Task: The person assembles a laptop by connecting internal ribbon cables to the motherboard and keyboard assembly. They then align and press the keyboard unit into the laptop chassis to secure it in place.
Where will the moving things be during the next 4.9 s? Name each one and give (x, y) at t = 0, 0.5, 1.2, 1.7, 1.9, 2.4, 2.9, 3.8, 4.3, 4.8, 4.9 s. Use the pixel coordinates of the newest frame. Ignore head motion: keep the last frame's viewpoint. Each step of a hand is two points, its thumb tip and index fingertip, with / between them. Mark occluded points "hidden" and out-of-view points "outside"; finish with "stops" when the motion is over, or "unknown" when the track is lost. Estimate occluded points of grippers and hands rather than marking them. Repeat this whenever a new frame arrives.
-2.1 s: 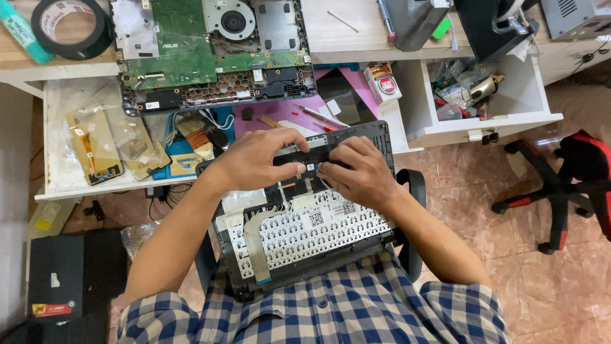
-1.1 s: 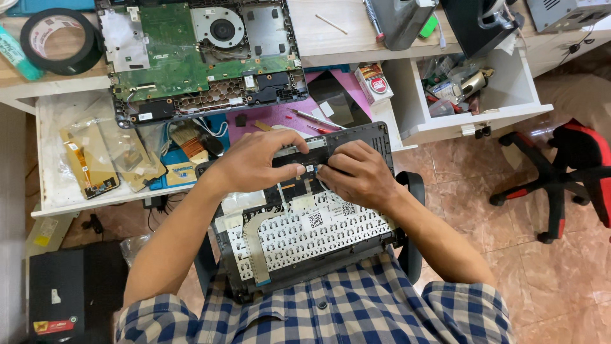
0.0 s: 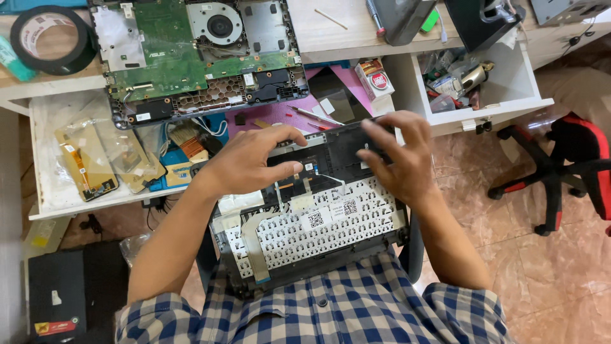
silver laptop keyboard top case: (303, 208) (301, 206) (241, 114) (171, 9) (151, 3) (170, 20) (168, 20) (173, 24) (173, 25) (160, 16) (160, 17)
left hand: (299, 171)/(304, 153) (273, 154)/(284, 145) (210, 107)/(231, 115) (159, 25)/(172, 23) (165, 53)/(125, 20) (132, 88)/(21, 52) (125, 93)/(28, 47) (131, 92)/(32, 50) (141, 99)/(44, 57) (133, 81)/(36, 44) (134, 81)/(38, 47)
right hand: (359, 156)/(362, 129) (389, 166)/(367, 166) (384, 92)/(401, 60) (312, 3)/outside outside (285, 24)/(281, 17) (286, 29)/(282, 20) (289, 33)/(287, 20) (291, 37)/(285, 22) (276, 67)/(277, 67) (258, 75)/(261, 76)

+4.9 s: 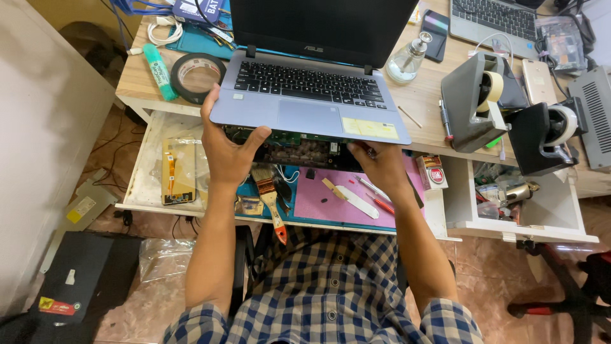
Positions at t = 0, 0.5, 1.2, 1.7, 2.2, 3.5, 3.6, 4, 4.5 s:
silver laptop keyboard top case: (308, 97) (308, 85) (319, 75) (319, 76) (302, 80) (291, 89) stops
left hand: (272, 134)/(217, 93) (266, 112)/(213, 79) (275, 102)/(225, 67) (275, 104)/(227, 68) (271, 121)/(216, 84) (265, 139)/(218, 99) stops
right hand: (350, 148)/(352, 149) (313, 163)/(320, 142) (286, 160)/(295, 129) (338, 130)/(350, 138) (326, 127)/(337, 121) (351, 158)/(332, 147) (354, 159)/(332, 149) (334, 156)/(333, 136) (340, 148)/(326, 139)

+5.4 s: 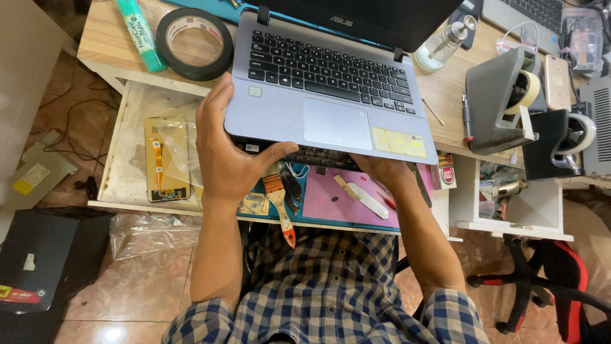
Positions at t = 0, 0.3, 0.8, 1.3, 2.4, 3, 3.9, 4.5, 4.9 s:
right hand: (360, 146)/(344, 135) (361, 144)/(347, 133) (344, 150)/(349, 130) (349, 150)/(348, 136) (345, 151)/(348, 134) (345, 150)/(347, 135) (347, 147)/(348, 138) (348, 151)/(349, 136) (348, 153)/(350, 138)

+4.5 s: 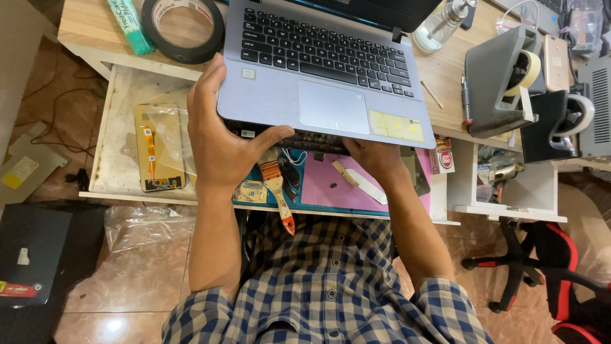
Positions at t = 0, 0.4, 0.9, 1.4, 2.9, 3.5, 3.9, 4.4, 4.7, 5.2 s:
right hand: (345, 136)/(347, 120) (345, 138)/(348, 122) (361, 135)/(342, 122) (366, 133)/(348, 122) (343, 133)/(352, 113) stops

